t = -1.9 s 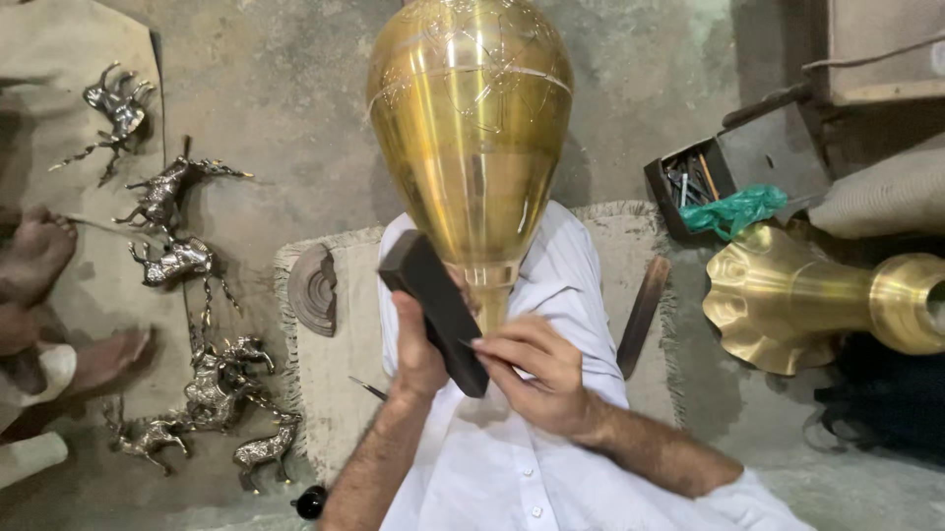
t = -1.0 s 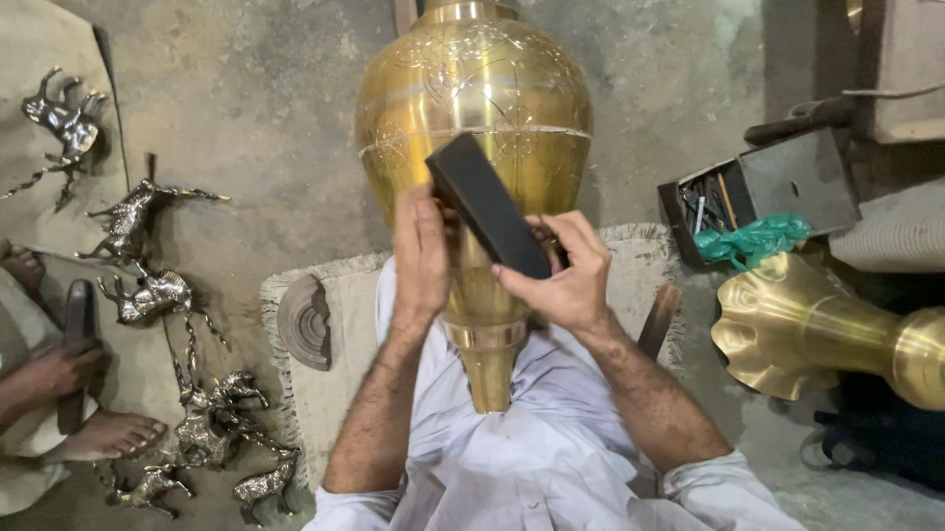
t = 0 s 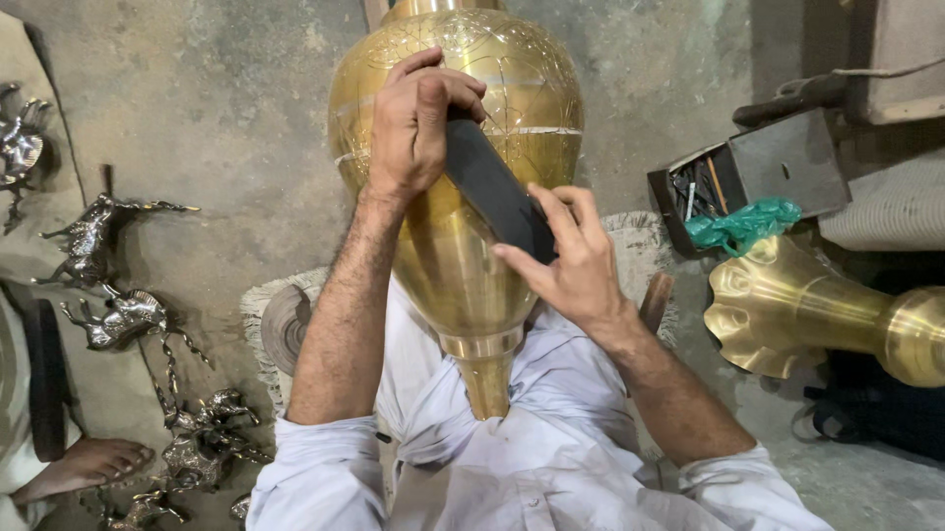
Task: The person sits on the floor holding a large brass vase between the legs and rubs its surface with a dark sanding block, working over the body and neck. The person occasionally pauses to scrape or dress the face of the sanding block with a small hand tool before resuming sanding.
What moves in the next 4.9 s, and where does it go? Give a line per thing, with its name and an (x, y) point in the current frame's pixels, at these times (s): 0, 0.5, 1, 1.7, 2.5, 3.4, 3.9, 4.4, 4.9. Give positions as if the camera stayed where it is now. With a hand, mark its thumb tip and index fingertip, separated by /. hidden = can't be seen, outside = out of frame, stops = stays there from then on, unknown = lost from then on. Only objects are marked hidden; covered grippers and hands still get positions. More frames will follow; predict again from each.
dark rectangular sanding block: (495, 189) (501, 212) (502, 229) (470, 179) (460, 172) (462, 165) (467, 169) (483, 185) (489, 190)
small thin metal chisel: (564, 264) (576, 268) (569, 276) (514, 221) (491, 192) (497, 178) (502, 188) (521, 222) (533, 258)
left hand: (437, 76)/(476, 111) (422, 104)/(482, 133) (423, 125)/(483, 147) (370, 49)/(454, 95) (372, 26)/(447, 97) (380, 39)/(448, 87) (391, 37)/(456, 92) (382, 32)/(461, 95) (382, 32)/(459, 76)
right hand: (506, 249)/(539, 188) (587, 265)/(568, 244) (575, 270)/(566, 246) (531, 257)/(518, 232) (514, 242)/(500, 220) (527, 239)/(516, 216) (522, 233)/(513, 208) (529, 240)/(521, 214) (530, 248)/(521, 224)

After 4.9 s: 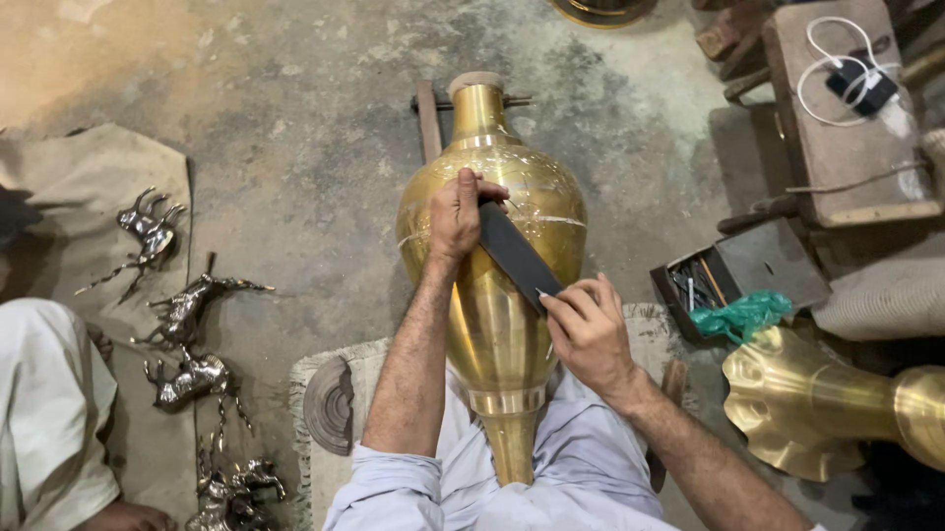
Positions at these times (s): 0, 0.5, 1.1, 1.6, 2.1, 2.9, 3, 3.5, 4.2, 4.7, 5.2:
small thin metal chisel: (545, 298) (539, 274) (528, 247) (546, 270) (555, 280) (548, 275) (551, 279) (543, 264) (549, 270) stops

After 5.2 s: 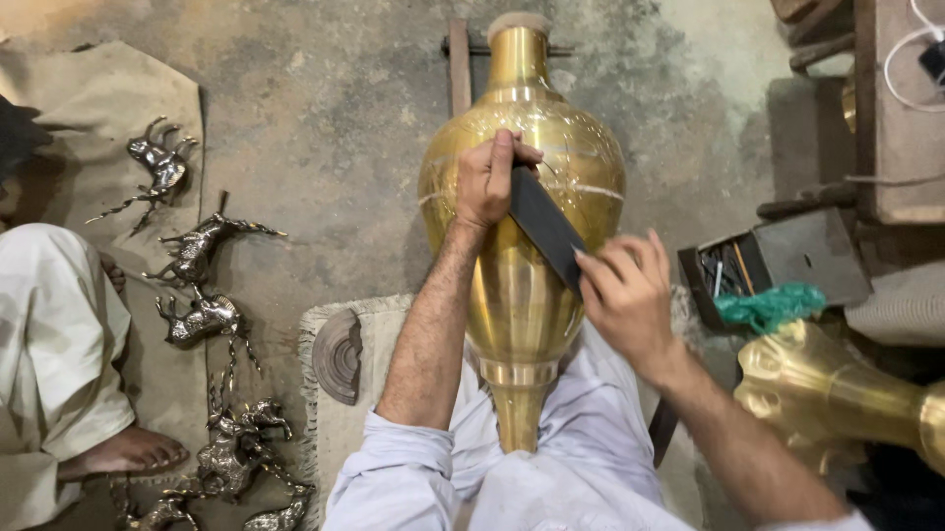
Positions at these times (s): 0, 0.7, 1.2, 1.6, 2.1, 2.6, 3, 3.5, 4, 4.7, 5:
small thin metal chisel: (580, 255) (557, 221) (568, 241) (560, 225) (568, 249) (570, 266) (565, 258) (568, 266) (564, 251) (550, 225) (549, 220)
right hand: (576, 260)/(573, 240) (567, 253)/(563, 233) (573, 261)/(567, 242) (571, 251)/(565, 235) (573, 256)/(568, 242) (573, 265)/(568, 250) (569, 259)/(564, 243) (571, 262)/(565, 246) (564, 253)/(563, 240) (560, 249)/(555, 233) (560, 250)/(555, 236)

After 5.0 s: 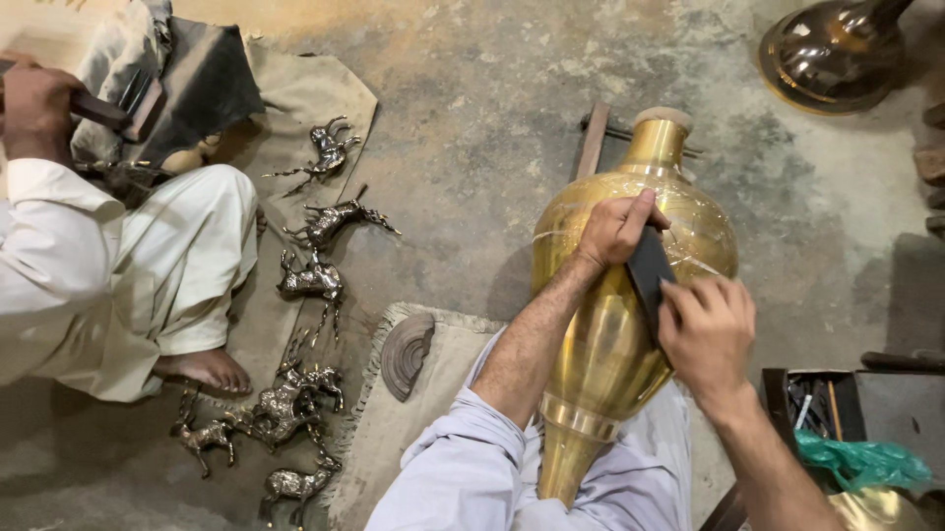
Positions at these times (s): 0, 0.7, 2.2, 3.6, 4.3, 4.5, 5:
small thin metal chisel: (664, 285) (672, 317) (669, 312) (665, 296) (668, 292) (669, 310) (670, 297)

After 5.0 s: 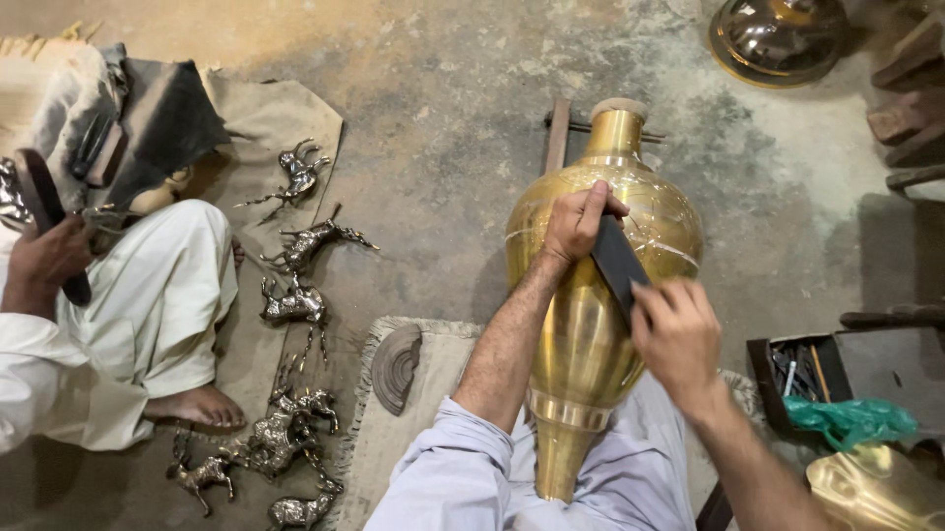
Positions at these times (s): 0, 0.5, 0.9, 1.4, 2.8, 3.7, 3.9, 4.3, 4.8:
small thin metal chisel: (636, 288) (634, 276) (642, 291) (637, 278) (641, 269) (643, 267) (652, 292) (651, 285) (650, 295)

